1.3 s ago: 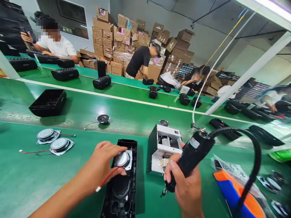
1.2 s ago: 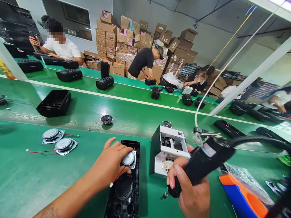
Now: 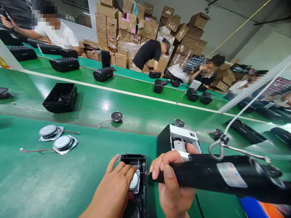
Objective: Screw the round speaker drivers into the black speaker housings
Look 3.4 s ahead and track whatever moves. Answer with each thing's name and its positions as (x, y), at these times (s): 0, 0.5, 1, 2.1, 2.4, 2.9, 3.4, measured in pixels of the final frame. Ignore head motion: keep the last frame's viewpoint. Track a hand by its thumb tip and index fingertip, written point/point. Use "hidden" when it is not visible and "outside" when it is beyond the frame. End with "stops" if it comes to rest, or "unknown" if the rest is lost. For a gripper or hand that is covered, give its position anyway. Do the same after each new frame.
black electric screwdriver: (211, 174) (184, 158) (267, 200) (281, 196) (244, 185) (205, 162) (182, 149)
left hand: (124, 191)/(139, 172) (121, 192)/(140, 170) (137, 186)/(144, 167) (182, 147)/(184, 151) (174, 147)/(183, 144) (126, 191)/(136, 162) (126, 184)/(135, 172)
right hand: (168, 161)/(190, 145) (152, 155)/(156, 151) (228, 175)/(276, 166) (211, 167)/(235, 160) (200, 175)/(218, 158) (166, 152)/(189, 137) (153, 150)/(167, 135)

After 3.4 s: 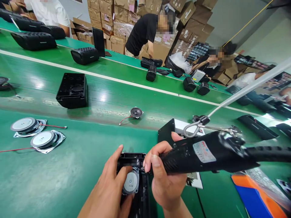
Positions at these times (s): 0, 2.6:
black electric screwdriver: (196, 155) outside
round silver speaker driver: (130, 182) (135, 186)
left hand: (122, 186)/(133, 172) (127, 193)/(137, 176)
right hand: (156, 153)/(174, 134) outside

